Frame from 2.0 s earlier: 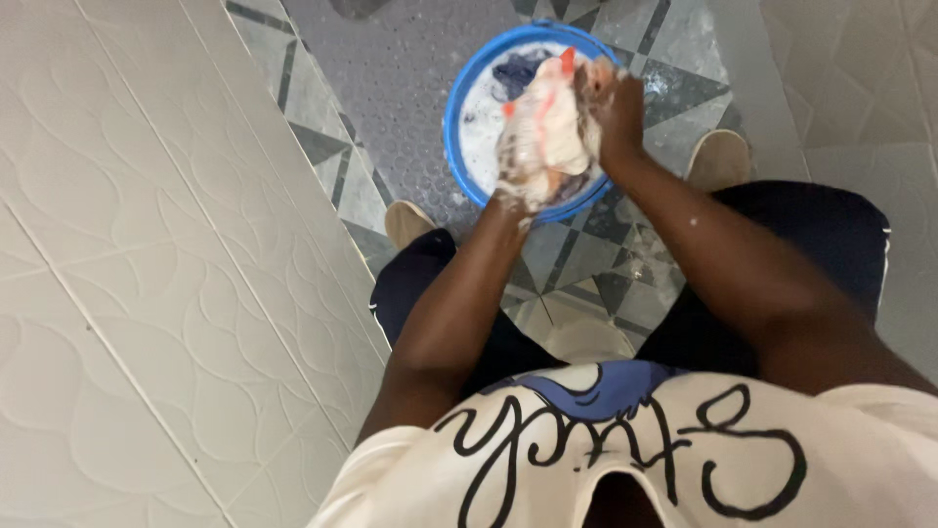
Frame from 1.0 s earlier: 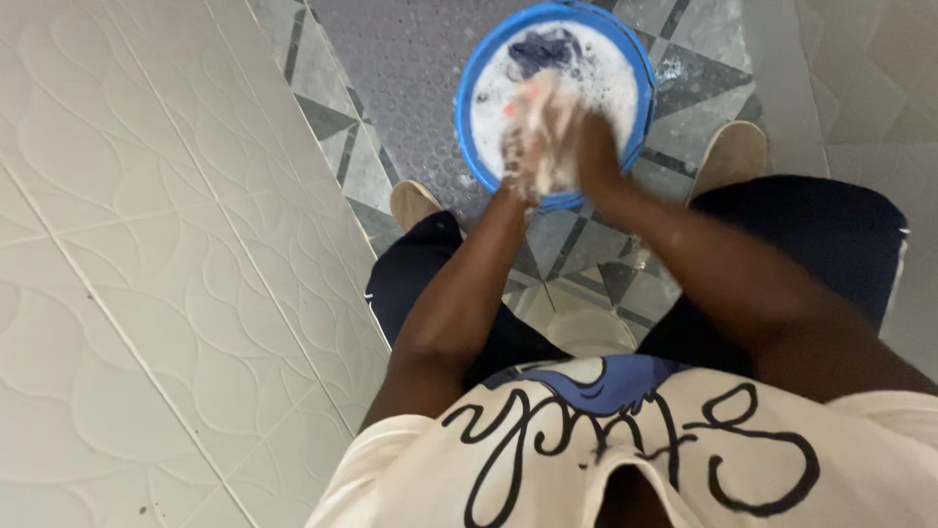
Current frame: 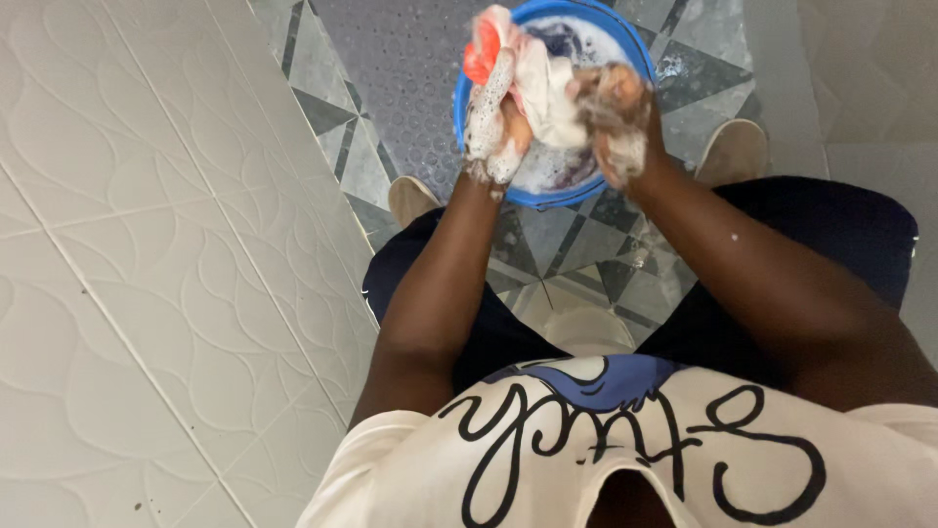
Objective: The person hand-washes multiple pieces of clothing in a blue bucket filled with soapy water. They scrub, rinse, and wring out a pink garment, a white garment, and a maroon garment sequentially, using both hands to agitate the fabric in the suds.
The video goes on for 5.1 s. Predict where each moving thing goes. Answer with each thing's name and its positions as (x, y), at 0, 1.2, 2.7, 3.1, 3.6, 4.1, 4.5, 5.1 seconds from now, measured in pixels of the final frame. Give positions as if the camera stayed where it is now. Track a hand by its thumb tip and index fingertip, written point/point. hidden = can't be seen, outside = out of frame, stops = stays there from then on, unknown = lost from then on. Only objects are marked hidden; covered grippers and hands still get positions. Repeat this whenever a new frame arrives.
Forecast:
white garment with orange-red print: (535, 85) (611, 50) (551, 98) (526, 83) (544, 117) (544, 125) (541, 100) (556, 127)
left hand: (501, 46)/(525, 22) (531, 70)/(590, 68) (529, 74)/(550, 60) (474, 71)/(494, 53) (549, 98)/(559, 90) (557, 116)/(556, 106) (550, 113)/(547, 103) (572, 125)/(570, 113)
right hand: (614, 74)/(597, 76) (641, 41)/(610, 7) (589, 73)/(572, 85) (570, 64)/(558, 44) (521, 177)/(525, 173) (552, 100)/(565, 102) (563, 88)/(542, 83) (539, 124)/(557, 116)

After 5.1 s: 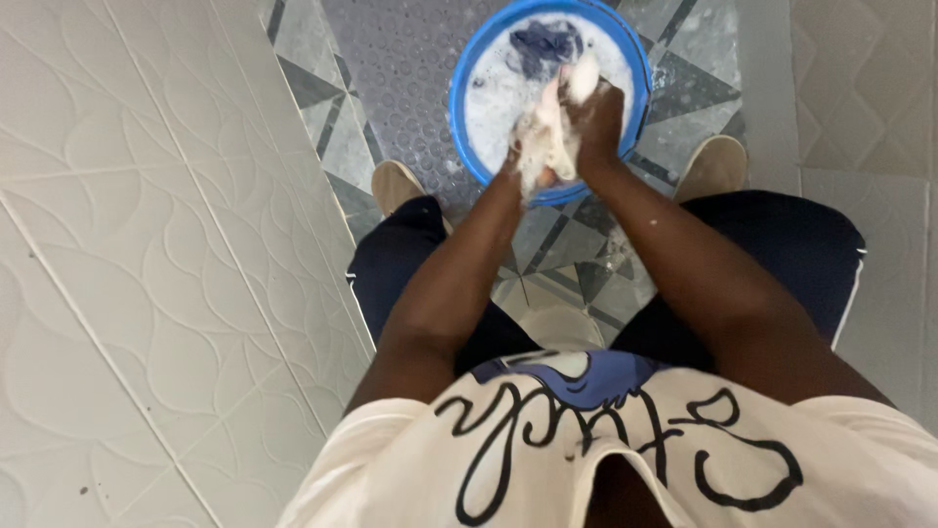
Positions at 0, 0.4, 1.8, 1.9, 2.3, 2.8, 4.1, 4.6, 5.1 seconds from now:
white garment with orange-red print: (554, 123) (546, 115) (556, 44) (551, 88) (562, 57) (533, 105) (537, 58) (556, 75) (558, 94)
left hand: (569, 122)/(568, 111) (555, 121)/(554, 111) (546, 89)/(548, 62) (538, 110)/(540, 92) (528, 85)/(521, 68) (537, 78)/(545, 63) (515, 72)/(533, 67) (511, 49)/(530, 40) (545, 55)/(558, 55)
right hand: (538, 119)/(556, 113) (555, 69)/(570, 74) (561, 64)/(560, 49) (563, 77)/(553, 61) (557, 70)/(558, 61) (546, 74)/(555, 63) (569, 44)/(558, 34) (565, 70)/(565, 29) (569, 75)/(561, 55)

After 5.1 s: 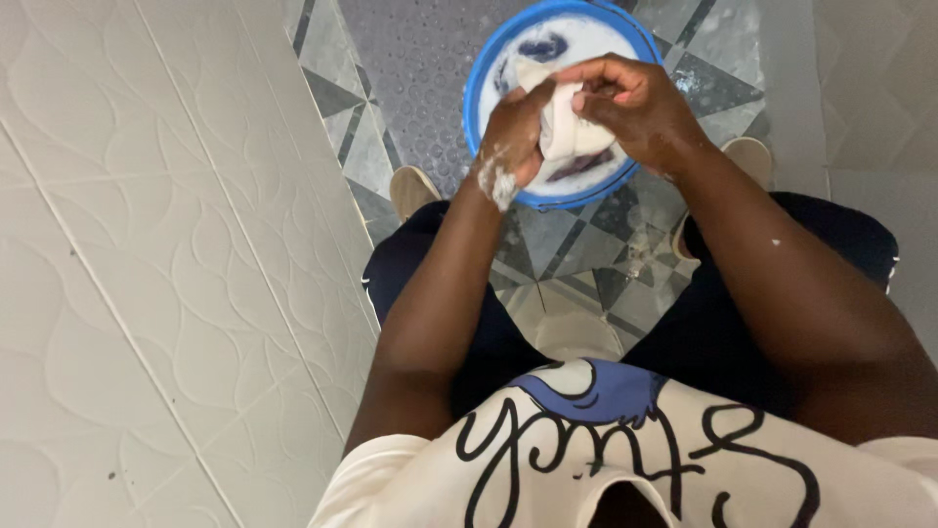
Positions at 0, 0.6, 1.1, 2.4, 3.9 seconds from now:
white garment with orange-red print: (564, 120) (575, 95) (567, 94) (575, 120) (548, 118)
left hand: (551, 82)/(565, 80) (518, 69)/(558, 62) (495, 61)/(544, 34) (554, 88)/(571, 83) (495, 47)/(514, 24)
right hand: (573, 104)/(565, 84) (601, 45)/(612, 49) (615, 60)/(618, 52) (592, 50)/(597, 33) (624, 113)/(620, 103)

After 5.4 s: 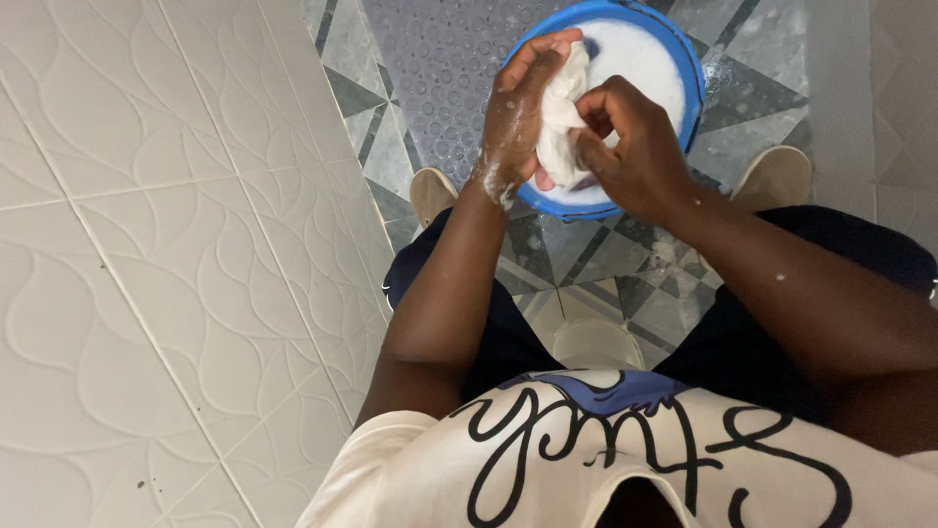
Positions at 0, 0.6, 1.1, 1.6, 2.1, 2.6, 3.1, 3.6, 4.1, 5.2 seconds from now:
white garment with orange-red print: (563, 114) (572, 116) (578, 102) (584, 86) (598, 93) (583, 82) (569, 112) (610, 99) (615, 105) (599, 125)
left hand: (558, 49)/(577, 39) (541, 48)/(562, 20) (537, 76)/(529, 5) (524, 80)/(504, 42) (571, 67)/(577, 59) (545, 54)/(571, 46) (530, 64)/(559, 69) (565, 83)/(579, 96) (560, 82)/(564, 102) (596, 96)/(595, 71)
right hand: (573, 134)/(582, 118) (616, 95)/(577, 119) (641, 85)/(607, 118) (685, 68)/(634, 62) (649, 82)/(619, 85) (595, 128)/(597, 148) (601, 109)/(638, 18) (685, 60)/(629, 65) (715, 26)/(648, 43) (579, 73)/(592, 92)

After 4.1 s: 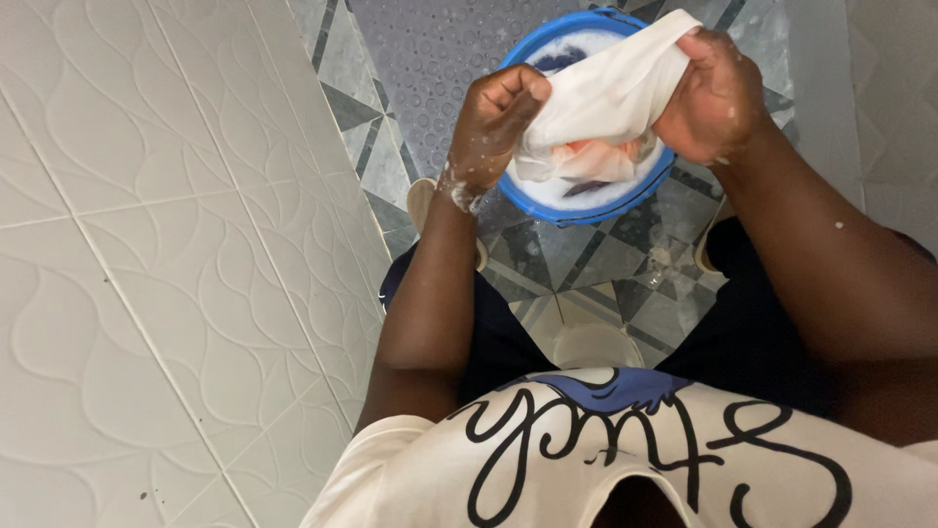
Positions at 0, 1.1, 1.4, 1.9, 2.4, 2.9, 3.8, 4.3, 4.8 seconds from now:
white garment with orange-red print: (598, 106) (586, 127) (581, 137) (577, 107) (553, 100) (559, 131) (552, 74) (581, 113) (582, 97)
left hand: (544, 85)/(549, 104) (583, 99)/(581, 75) (555, 109)/(560, 92) (518, 39)/(552, 15) (501, 39)/(509, 23) (581, 94)/(556, 104) (495, 38)/(528, 33) (569, 97)/(570, 80) (595, 79)/(587, 57)
right hand: (690, 28)/(628, 45) (565, 77)/(579, 95) (576, 50)/(584, 77) (622, 53)/(607, 79) (585, 115)/(591, 110) (598, 86)/(605, 98) (583, 60)/(579, 69) (562, 100)/(568, 118) (563, 69)/(572, 88)

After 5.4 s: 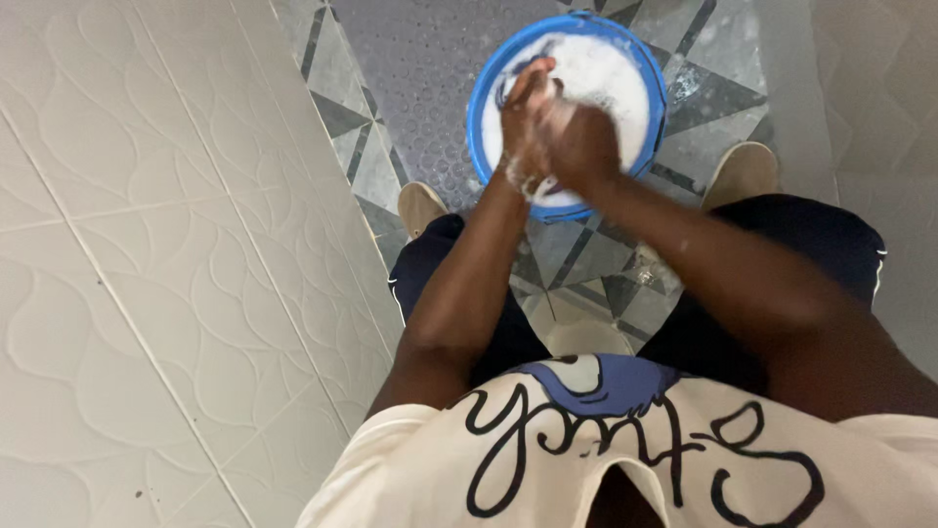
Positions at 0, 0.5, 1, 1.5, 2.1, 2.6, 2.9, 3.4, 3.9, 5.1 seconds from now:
white garment with orange-red print: (551, 114) (569, 112) (556, 114) (552, 121) (584, 66) (581, 69) (580, 85) (594, 67) (586, 60) (573, 107)
left hand: (552, 73)/(556, 68) (527, 67)/(558, 58) (467, 76)/(484, 45) (456, 84)/(465, 60) (497, 85)/(471, 72) (445, 73)/(434, 70) (444, 87)/(442, 67) (437, 81)/(437, 50) (451, 79)/(438, 48) (551, 92)/(566, 97)
right hand: (527, 109)/(545, 123) (581, 41)/(592, 71) (628, 99)/(641, 114) (623, 125)/(623, 115) (690, 34)/(711, 39) outside/(751, 5) (724, 5)/(712, 17) (749, 17)/(749, 9) outside (549, 123)/(562, 120)

